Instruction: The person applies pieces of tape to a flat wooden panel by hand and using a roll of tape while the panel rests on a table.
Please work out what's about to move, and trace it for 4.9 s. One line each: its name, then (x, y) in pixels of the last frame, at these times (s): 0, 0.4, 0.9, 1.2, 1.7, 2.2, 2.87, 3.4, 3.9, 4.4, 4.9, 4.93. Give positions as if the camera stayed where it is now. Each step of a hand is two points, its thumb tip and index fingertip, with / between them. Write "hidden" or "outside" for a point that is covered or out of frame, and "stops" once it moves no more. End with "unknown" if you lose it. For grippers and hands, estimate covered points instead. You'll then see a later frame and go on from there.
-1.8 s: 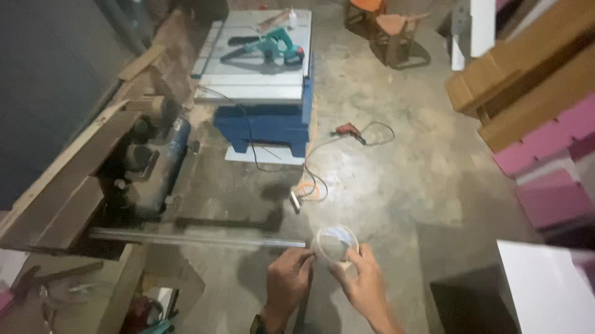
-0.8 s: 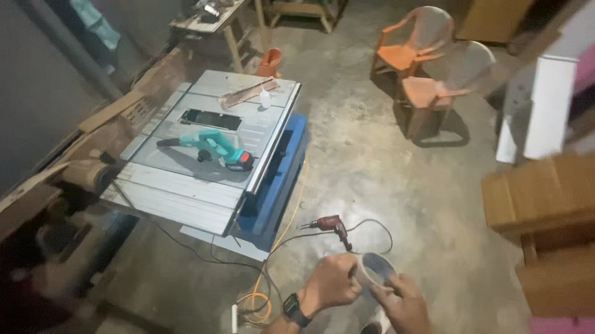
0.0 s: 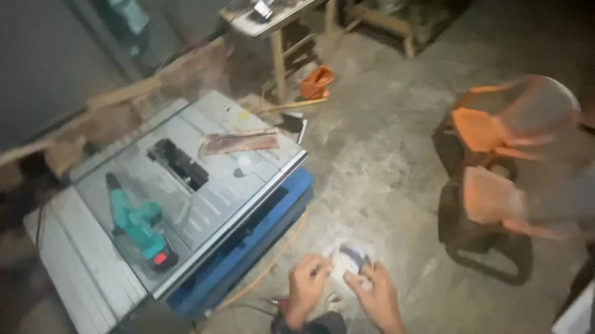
roll of white tape: (349, 265) (350, 225) (317, 180) (288, 153) (257, 131) (252, 121) (253, 129) (250, 127) (245, 121) stops
slotted brown wooden panel: (239, 142) (239, 142) (239, 142) (239, 142) (239, 142) (239, 142) (239, 142) (239, 142) (239, 142) (250, 147) (270, 151) (271, 152)
piece of white tape: hidden hidden hidden hidden hidden hidden hidden (233, 150) (241, 140) (249, 122) hidden hidden
left hand: (331, 270)/(327, 277) (332, 232)/(330, 233) (314, 196)/(312, 193) (287, 159)/(277, 156) (250, 139)/(252, 140) (250, 123)/(243, 123) (252, 138)/(255, 141) (234, 147)/(235, 151) (239, 141)/(235, 149) (226, 147)/(216, 148) (238, 147)/(228, 157) (240, 147)/(230, 157)
right hand: (348, 281)/(358, 286) (348, 244)/(364, 249) (324, 191)/(330, 186) (296, 159)/(306, 159) (257, 133)/(267, 130) (262, 130)/(264, 127) (256, 133)/(263, 132) (256, 131)/(255, 130) (244, 138)/(250, 139) (250, 118)/(256, 121) (277, 148)/(279, 149) (277, 149)/(280, 150)

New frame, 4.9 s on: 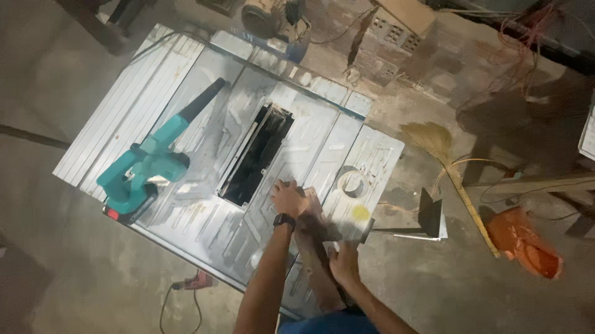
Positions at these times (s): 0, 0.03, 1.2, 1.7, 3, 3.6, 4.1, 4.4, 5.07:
slotted brown wooden panel: (318, 250) (318, 252) (308, 216) (312, 222) (310, 219) (308, 225) (301, 235) (298, 246) (308, 247)
piece of white tape: hidden hidden (344, 182) (347, 182) (343, 180) (341, 182) (336, 188) (339, 191) (333, 213)
left hand: (311, 196)/(295, 184) (311, 198)/(296, 186) (328, 197)/(338, 188) (337, 204)/(337, 191) (332, 191)/(331, 190) (339, 197)/(330, 195) (329, 197)/(320, 202) (330, 208)/(322, 211) (341, 225)/(324, 216)
right hand: (331, 247)/(333, 246) (331, 248)/(333, 248) (349, 195)/(350, 193) (354, 192)/(359, 188) (353, 187)/(358, 185) (350, 185)/(352, 188) (333, 197)/(333, 191) (332, 199)/(334, 201) (320, 237)/(324, 235)

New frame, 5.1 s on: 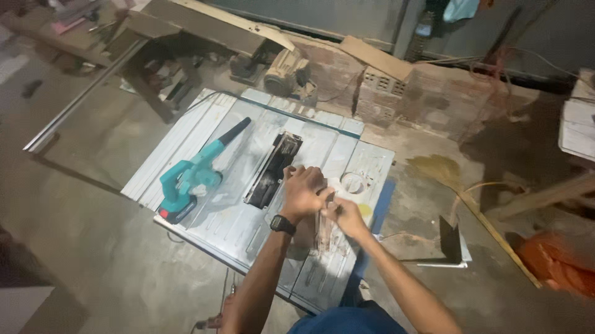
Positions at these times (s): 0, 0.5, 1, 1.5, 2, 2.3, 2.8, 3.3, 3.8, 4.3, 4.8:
roll of white tape: (352, 183) (352, 183) (352, 183) (352, 183) (352, 183) (352, 183) (352, 183) (342, 185) (339, 224) (358, 291) (419, 310)
slotted brown wooden panel: (313, 221) (324, 222) (333, 213) (308, 221) (308, 216) (315, 226) (322, 235) (315, 230) stops
piece of white tape: (332, 195) (303, 186) (267, 175) (225, 162) (248, 163) (268, 179) hidden hidden hidden hidden hidden
left hand: (334, 193)/(321, 186) (313, 180)/(296, 175) (252, 169)/(255, 173) (239, 166)/(249, 153) (271, 176)/(260, 162) (305, 209)/(286, 209) (315, 256)/(318, 255) (317, 252)/(300, 246) (328, 233)/(325, 230) (341, 286)/(337, 287) (341, 259)/(332, 252)
right hand: (323, 216)/(326, 214) (328, 246)/(325, 228) (336, 249)/(311, 258) (340, 235)/(321, 213) (335, 231)/(326, 208) (336, 236)/(333, 215) (358, 204)/(352, 188) (350, 195)/(344, 190) (345, 239)/(344, 233) (359, 291)/(358, 267) (422, 304)/(424, 312)

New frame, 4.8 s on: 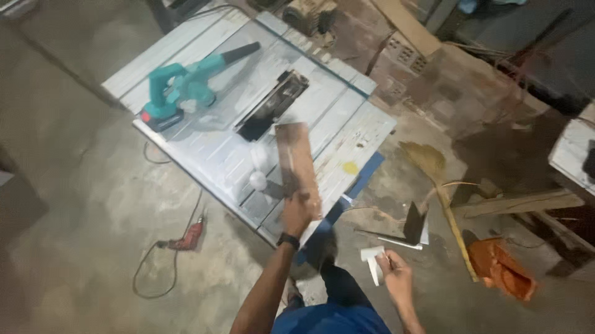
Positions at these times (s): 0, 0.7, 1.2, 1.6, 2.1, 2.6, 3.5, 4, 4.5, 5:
roll of white tape: (376, 263) (390, 163) (360, 140) (350, 138) (331, 155) (337, 153) stops
slotted brown wooden panel: (298, 172) (300, 166) (300, 166) (300, 166) (300, 166) (300, 166) (287, 167) (302, 166) (296, 180) (280, 182)
piece of white tape: hidden hidden hidden hidden hidden hidden hidden hidden (323, 118) (297, 116)
piece of white tape: hidden hidden (337, 141) (279, 139) (287, 140) (314, 149) (354, 144) (340, 106) (274, 105) (248, 121)
left hand: (317, 202)/(310, 194) (379, 153)/(377, 156) (333, 146)/(332, 146) (275, 138)/(275, 137) (287, 144)/(279, 138) (307, 152)/(304, 148) (311, 175)/(289, 154) (289, 181)/(294, 157) (282, 182)/(283, 164) (261, 143)/(258, 134)
right hand: (380, 259)/(379, 266) (394, 162)/(389, 164) (349, 145)/(347, 148) (346, 139)/(345, 135) (324, 162)/(326, 144) (321, 153)/(323, 156) (364, 146)/(362, 156) (349, 107)/(346, 109) (280, 102)/(288, 108) (249, 117)/(248, 116)

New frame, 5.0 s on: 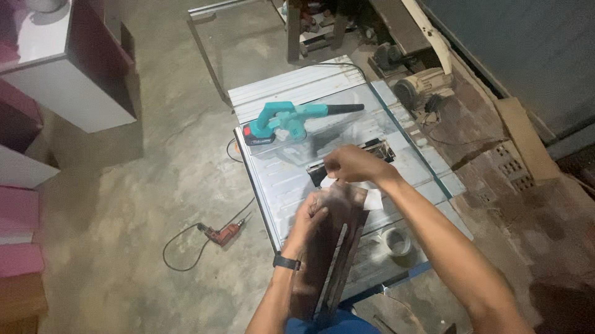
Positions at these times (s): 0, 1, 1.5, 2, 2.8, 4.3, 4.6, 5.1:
slotted brown wooden panel: (329, 252) (328, 253) (327, 251) (324, 251) (326, 252) (327, 240) (326, 240) (353, 212)
piece of white tape: (374, 199) (366, 199) (366, 200) (365, 197) (364, 200) (272, 169) (272, 172) (331, 149)
piece of white tape: (327, 183) (321, 181) (318, 179) (317, 177) (318, 179) (322, 147) (322, 150) (375, 149)
left hand: (330, 207)/(330, 197) (320, 180)/(322, 191) (324, 183)/(324, 190) (319, 181)/(320, 185) (322, 185)/(323, 188) (333, 146)/(338, 155) (312, 153)/(320, 163) (332, 238)/(325, 241)
right hand: (330, 181)/(329, 178) (318, 178)/(319, 175) (320, 178)/(320, 175) (317, 174)/(320, 170) (325, 178)/(329, 177) (353, 265)/(349, 258) (352, 265)/(348, 255) (374, 236)/(370, 238)

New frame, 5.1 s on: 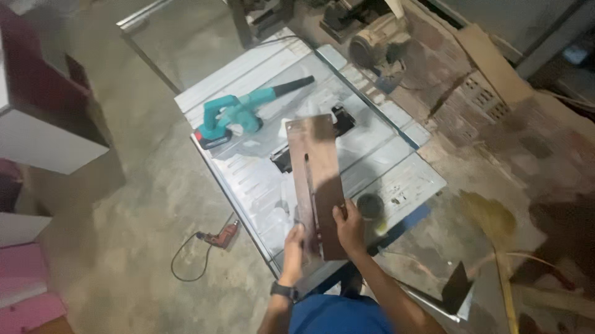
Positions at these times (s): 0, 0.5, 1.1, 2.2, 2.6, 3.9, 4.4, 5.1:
roll of white tape: (370, 207) (370, 206) (369, 217) (324, 210) (311, 257) (361, 213) (366, 221) hidden
slotted brown wooden panel: (317, 188) (322, 212) (322, 214) (319, 219) stops
piece of white tape: (283, 130) (306, 159) (307, 162) (302, 169) (302, 169) hidden hidden hidden
piece of white tape: (332, 117) (339, 157) (339, 162) stops
piece of white tape: hidden hidden hidden hidden hidden (283, 224) (304, 227) (302, 243)
left hand: (302, 218)/(300, 222) (298, 241)/(306, 249) (300, 243)/(300, 245) (310, 219)/(303, 205) (301, 257)/(300, 253) (283, 223)/(279, 223) (300, 229)/(296, 227) (302, 243)/(301, 242)
right hand: (338, 208)/(336, 210) (377, 230)/(377, 217) (378, 235)/(379, 234) (336, 229)/(339, 223) (307, 271)/(313, 262) (349, 226)/(355, 225) (317, 227)/(311, 219) (307, 242)/(309, 244)

